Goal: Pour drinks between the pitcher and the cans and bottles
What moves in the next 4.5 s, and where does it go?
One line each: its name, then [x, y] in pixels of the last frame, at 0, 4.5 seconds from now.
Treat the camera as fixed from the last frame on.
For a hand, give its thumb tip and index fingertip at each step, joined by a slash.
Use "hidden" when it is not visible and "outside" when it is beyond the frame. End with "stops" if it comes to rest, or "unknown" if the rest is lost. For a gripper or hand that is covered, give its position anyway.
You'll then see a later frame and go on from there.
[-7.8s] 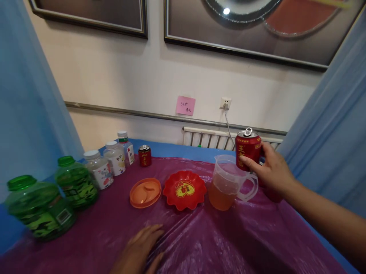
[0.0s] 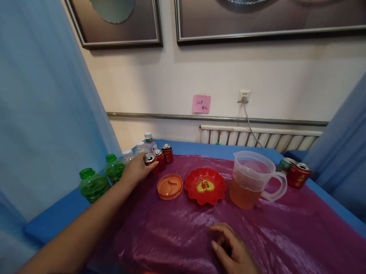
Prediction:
red drink can: [152, 164] [145, 168]
red drink can: [298, 175] [254, 146]
right hand: [212, 244]/[209, 234] [259, 147]/[245, 145]

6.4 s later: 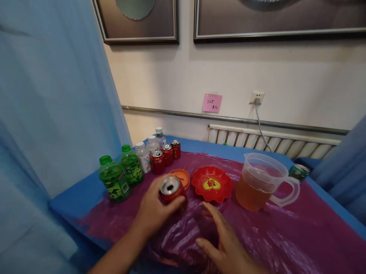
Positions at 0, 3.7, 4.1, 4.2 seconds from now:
red drink can: [173, 193] [152, 168] stops
green drink can: [298, 173] [268, 144] [267, 150] [269, 151]
right hand: [201, 244]/[205, 207] [276, 144]/[258, 141] [276, 148]/[259, 146] [276, 148]/[261, 145]

